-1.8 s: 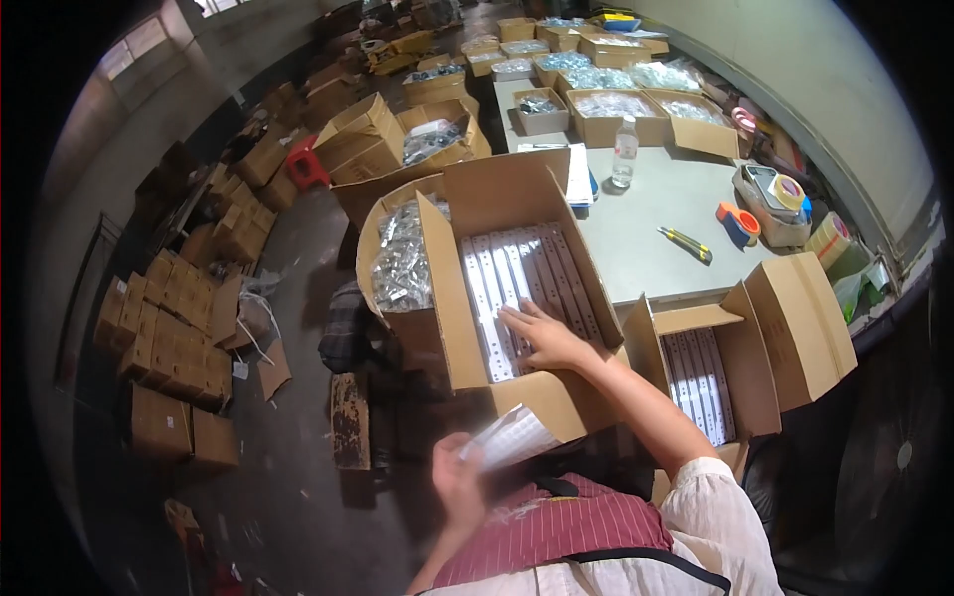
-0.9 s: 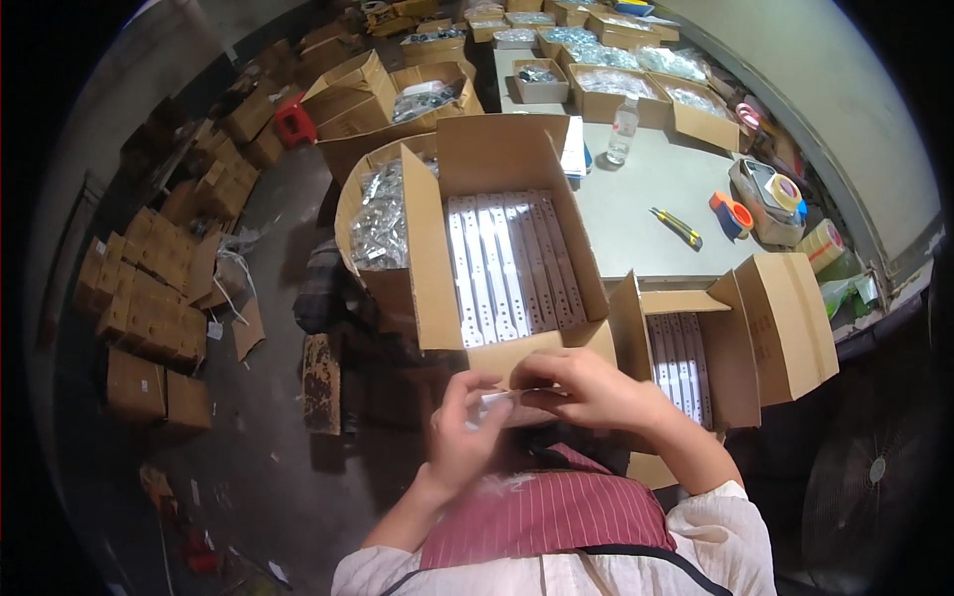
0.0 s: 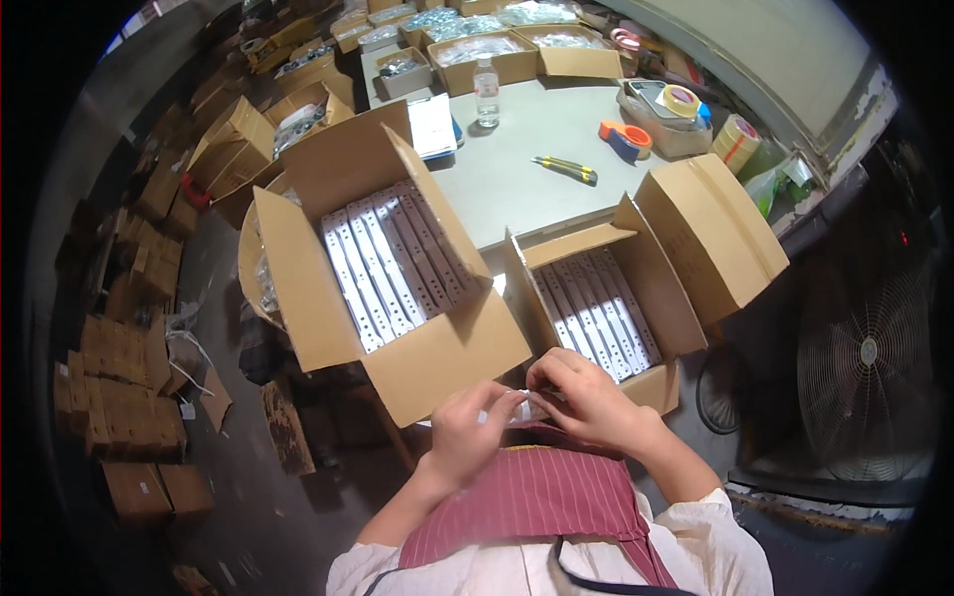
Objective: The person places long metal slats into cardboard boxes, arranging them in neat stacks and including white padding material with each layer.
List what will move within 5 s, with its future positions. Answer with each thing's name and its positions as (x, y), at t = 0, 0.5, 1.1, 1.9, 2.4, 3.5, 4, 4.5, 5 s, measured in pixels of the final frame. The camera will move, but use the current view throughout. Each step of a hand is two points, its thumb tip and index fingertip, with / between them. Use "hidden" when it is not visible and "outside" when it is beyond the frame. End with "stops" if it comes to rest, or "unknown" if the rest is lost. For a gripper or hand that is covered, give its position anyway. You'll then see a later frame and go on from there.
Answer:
white sticker sheet: (519, 410) (531, 412) (524, 423) (533, 410) (535, 401) (525, 411) (524, 410) (493, 393) (520, 339)
left hand: (516, 396)/(509, 395) (513, 387)/(512, 393) (492, 402)/(490, 406) (497, 390)/(499, 385) (517, 380)/(514, 385) (492, 385)/(497, 391) (483, 384)/(492, 389) (444, 377)/(457, 374) (367, 344)/(409, 333)
right hand: (540, 398)/(541, 385) (560, 398)/(559, 385) (535, 320)/(541, 318) (551, 291)/(550, 283) (541, 377)/(546, 363) (567, 301)/(572, 298) (582, 308)/(587, 301) (570, 371)/(561, 343) (575, 401)/(546, 374)

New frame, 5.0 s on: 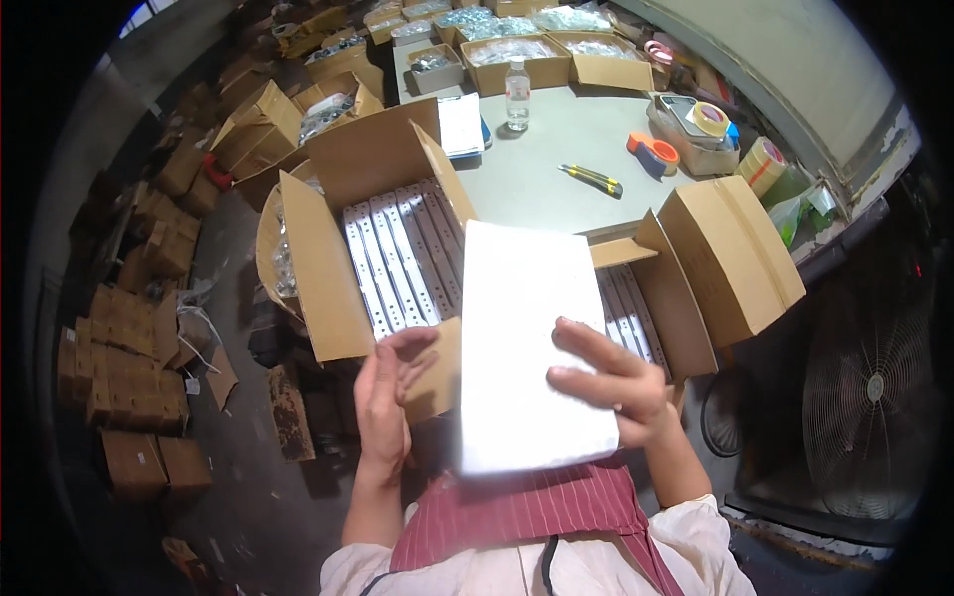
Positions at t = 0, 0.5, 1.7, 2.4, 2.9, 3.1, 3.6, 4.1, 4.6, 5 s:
white sticker sheet: (534, 350) (478, 318) (467, 400) (493, 405) (514, 408) (529, 413) (528, 413) (522, 405) (484, 363) (483, 359)
left hand: (380, 342)/(422, 334) (475, 381)/(490, 345) (484, 429)/(482, 396) (485, 440)/(481, 396) (491, 408)/(487, 379) (507, 405)/(502, 385) (510, 390)/(506, 380) (500, 386)/(505, 375) (467, 340)/(467, 334) (466, 337)/(466, 330)
right hand: (582, 417)/(556, 388) (593, 351)/(560, 307) (502, 432)/(488, 374) (526, 430)/(492, 370) (534, 421)/(530, 389) (551, 402)/(553, 386) (565, 398)/(574, 392) (581, 382)/(584, 372) (609, 306)/(612, 298) (608, 311)/(606, 300)

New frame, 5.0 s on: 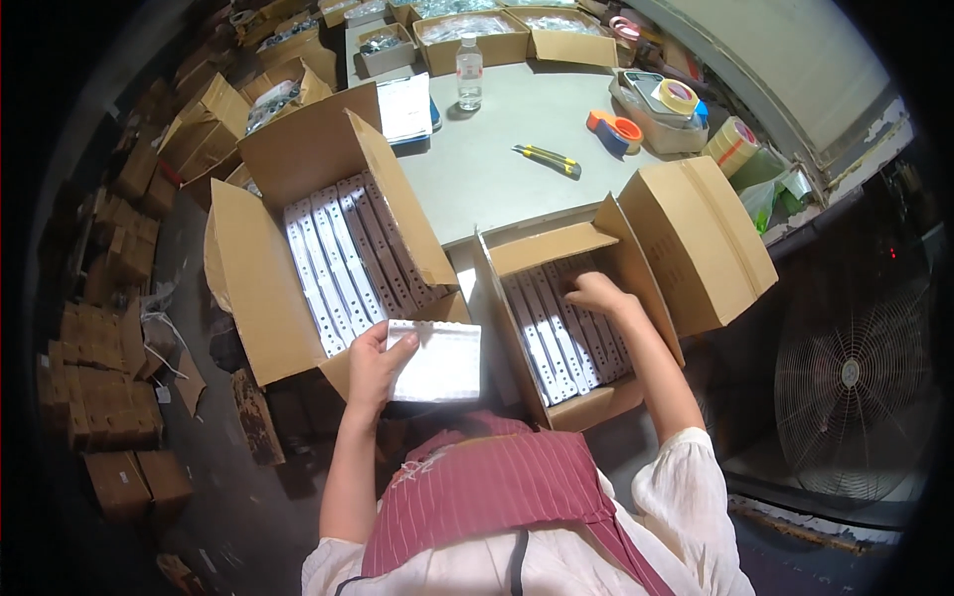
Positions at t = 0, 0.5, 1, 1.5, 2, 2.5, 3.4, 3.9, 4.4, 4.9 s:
right hand: (568, 298)/(566, 287) (581, 296)/(577, 282) (540, 288)/(554, 287) (464, 341)/(459, 329) (579, 286)/(581, 275) (592, 283)/(589, 275) (600, 277)/(589, 268) (573, 302)/(590, 301) (591, 339)/(612, 323) (593, 350)/(608, 315)

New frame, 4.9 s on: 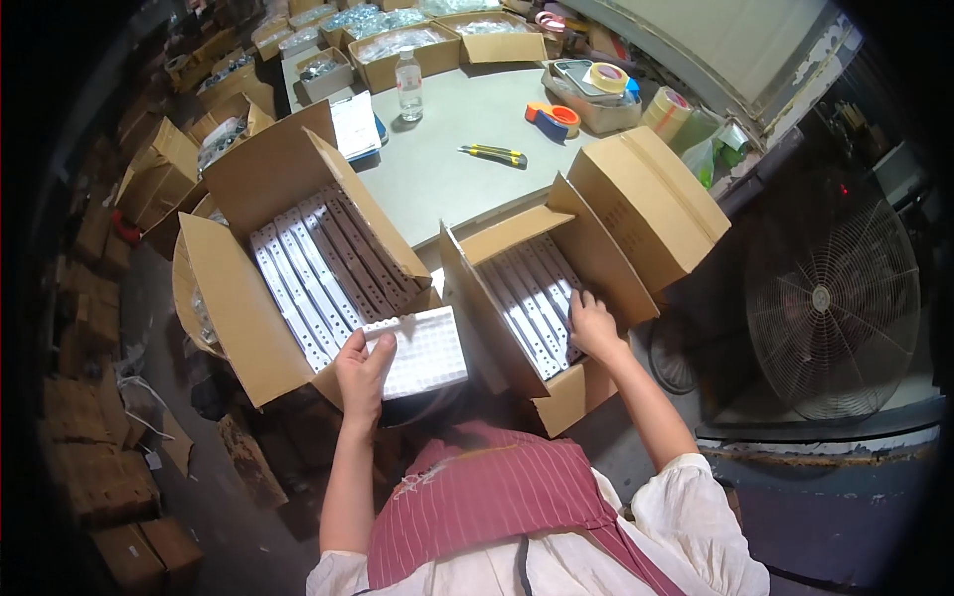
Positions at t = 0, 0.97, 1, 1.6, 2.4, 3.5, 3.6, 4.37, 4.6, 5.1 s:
white sticker sheet: (417, 353) (328, 400) (330, 403) (367, 433) (395, 440) (372, 367) (355, 365) stops
bundle of white metal slats: (565, 294) (564, 291) (561, 292) (276, 325) (350, 246) (361, 242) stops
left hand: (389, 338)/(388, 324) (299, 403)/(294, 388) (299, 404)/(294, 389) (341, 421)/(338, 418) (365, 438)/(363, 437) (335, 371)/(336, 354) (316, 371)/(316, 358) (321, 362)/(319, 346) stops
right hand: (568, 325)/(576, 289) (573, 319)/(585, 272) (574, 319)/(583, 269) (382, 369)/(363, 297) (366, 291)/(376, 226) (405, 328)/(411, 316) (412, 347)/(405, 333) (537, 354)/(559, 306) (533, 356)/(553, 304) (528, 345)/(551, 306)

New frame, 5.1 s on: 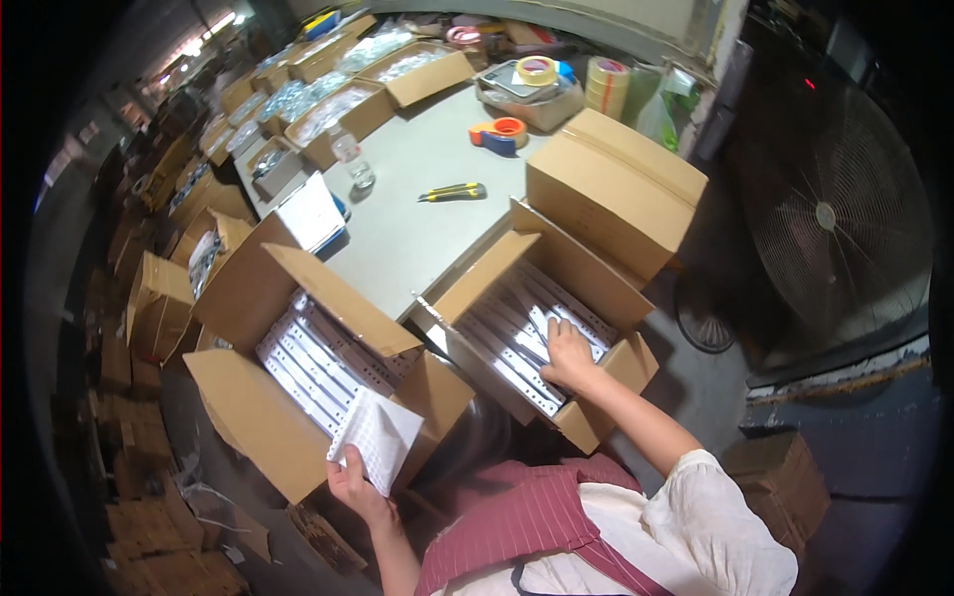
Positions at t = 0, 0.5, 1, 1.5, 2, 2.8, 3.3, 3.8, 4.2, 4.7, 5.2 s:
white sticker sheet: (376, 440) (370, 436) (411, 478) (388, 533) (384, 523) (390, 517) (387, 512) (377, 529) (365, 506) (350, 509) (357, 514)
bundle of white metal slats: (543, 326) (556, 340) (387, 416) (319, 370) (326, 358) stops
bundle of white metal slats: (514, 359) (514, 359) (514, 359) (514, 359) (514, 359) (514, 359) (514, 359) (514, 359) (526, 337) (538, 352) (331, 417)
left hand: (347, 448)/(344, 435) (345, 450)/(339, 432) (383, 484)/(380, 473) (375, 541)/(370, 539) (367, 532)/(361, 525) (370, 525)/(367, 514) (365, 524)/(359, 511) (351, 548)/(352, 534) (378, 541)/(346, 523) (333, 533)/(326, 516) (331, 530)/(328, 517)
right hand: (545, 369)/(555, 325) (558, 367)/(559, 348) (493, 500)/(448, 426) (347, 397)/(356, 348) (372, 360)/(373, 357) (368, 401)/(351, 339) (365, 410)/(328, 400) (510, 291)/(512, 284) (549, 368)/(548, 361) (548, 380)/(560, 360) (364, 454)/(364, 420)

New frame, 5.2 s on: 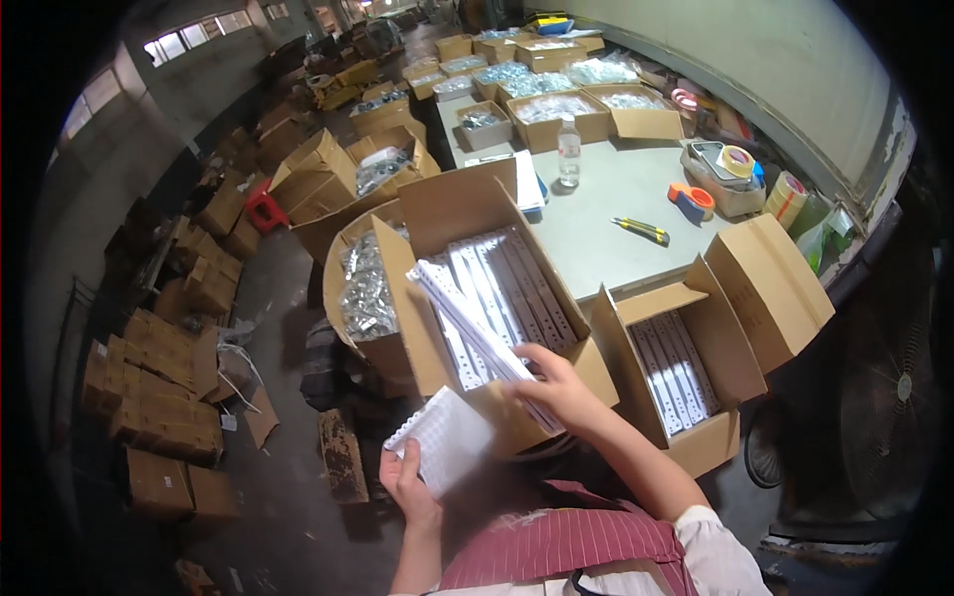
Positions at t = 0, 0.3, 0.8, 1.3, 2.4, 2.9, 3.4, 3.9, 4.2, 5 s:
white sticker sheet: (443, 441) (416, 469) (418, 467) (415, 466) (439, 453) (434, 455) (427, 461) (451, 471) (508, 451) (603, 445)
bundle of white metal slats: (484, 344) (457, 307) (458, 314) stops
left hand: (409, 442)/(411, 430) (388, 477)/(387, 466) (383, 475)/(382, 461) (380, 474)/(380, 459) (407, 458)/(405, 445) (400, 461)/(397, 449) (393, 471)/(390, 460) (406, 472)/(402, 462) (481, 442)/(476, 434) (587, 431)/(586, 426)
right hand: (505, 387)/(510, 362) (449, 343)/(474, 332) (475, 348)/(481, 347) (463, 333)/(474, 328) (486, 372)/(487, 365) (497, 356)/(505, 356) (491, 364)/(496, 353) (479, 384)/(483, 375) (525, 417)/(514, 394) (627, 423)/(628, 409)

